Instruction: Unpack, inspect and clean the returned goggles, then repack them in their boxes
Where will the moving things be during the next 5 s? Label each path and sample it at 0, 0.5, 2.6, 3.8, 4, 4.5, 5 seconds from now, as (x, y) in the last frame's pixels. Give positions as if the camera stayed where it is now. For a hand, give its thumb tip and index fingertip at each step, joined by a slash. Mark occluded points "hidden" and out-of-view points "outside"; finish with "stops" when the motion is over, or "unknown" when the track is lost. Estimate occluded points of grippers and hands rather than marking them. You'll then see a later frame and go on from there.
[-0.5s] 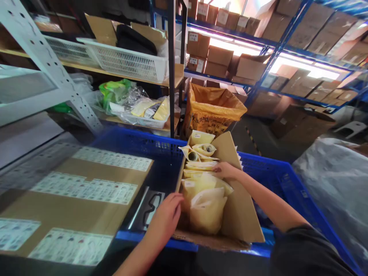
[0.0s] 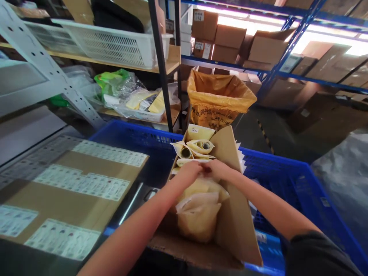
white printed label card: hidden hidden hidden (178, 175) (138, 216) hidden hidden
left hand: (203, 174)/(201, 172) (199, 171)/(196, 172) (180, 182)/(186, 169) (174, 194)/(172, 181) (117, 231)/(133, 220) unknown

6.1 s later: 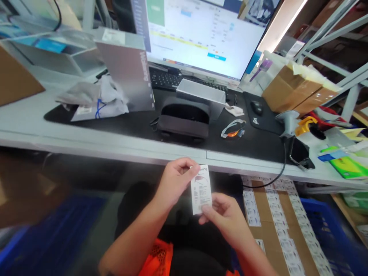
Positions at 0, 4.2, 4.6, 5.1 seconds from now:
white printed label card: (201, 189) (256, 135) stops
goggles with red mirrored lens: (233, 130) (235, 148) (225, 145) (217, 143)
grey drawstring pouch: (95, 96) (183, 106) (185, 103) (184, 102)
left hand: (202, 166)/(196, 174) (191, 118)/(193, 114) (197, 108)/(198, 115) (198, 114)/(197, 125)
right hand: (200, 208)/(198, 208) (255, 152)/(255, 163) (248, 148)/(245, 146) (242, 145)/(236, 140)

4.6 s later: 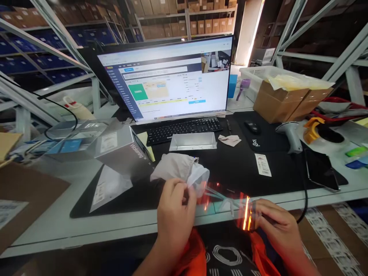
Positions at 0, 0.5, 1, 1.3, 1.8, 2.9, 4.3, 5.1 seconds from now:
goggles with red mirrored lens: (229, 205) (221, 204) (219, 190) (206, 196) (200, 195) (197, 196) hidden hidden
grey drawstring pouch: (179, 172) (179, 171) (177, 170) (173, 170) (183, 187) (171, 177) (167, 188) (159, 175)
left hand: (189, 187)/(191, 194) (191, 195)/(193, 207) (190, 189)/(188, 202) (182, 190)/(182, 201) (191, 173)/(185, 171) (188, 191)/(180, 202) (146, 179)/(148, 170) (173, 190)/(180, 186)
right hand: (253, 213)/(248, 214) (246, 210)/(237, 209) (237, 195)/(231, 196) (225, 201)/(219, 205) (228, 204)/(214, 200) (204, 203)/(201, 211) (187, 188)/(184, 194) (182, 194)/(180, 203)

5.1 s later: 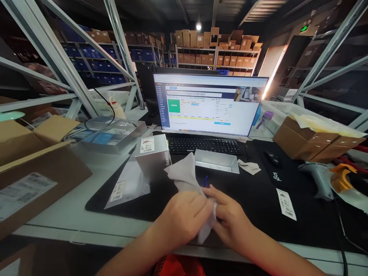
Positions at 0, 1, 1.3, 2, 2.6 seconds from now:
grey drawstring pouch: (191, 188) (194, 186) (193, 190) (202, 181) (199, 164)
left hand: (207, 208)/(212, 205) (196, 215)/(195, 225) (188, 215)/(183, 228) (180, 189)/(181, 194) (193, 201)/(189, 185)
right hand: (211, 214)/(207, 223) (211, 198)/(208, 202) (219, 199)/(213, 198) (242, 166)/(243, 157) (205, 168)/(200, 151)

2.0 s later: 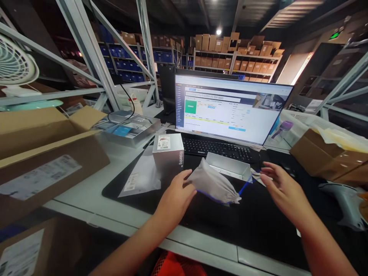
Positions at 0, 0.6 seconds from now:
grey drawstring pouch: (214, 185) (211, 167)
left hand: (191, 190)/(192, 195) (203, 204)/(200, 187)
right hand: (258, 176)/(259, 166) (218, 173)/(213, 154)

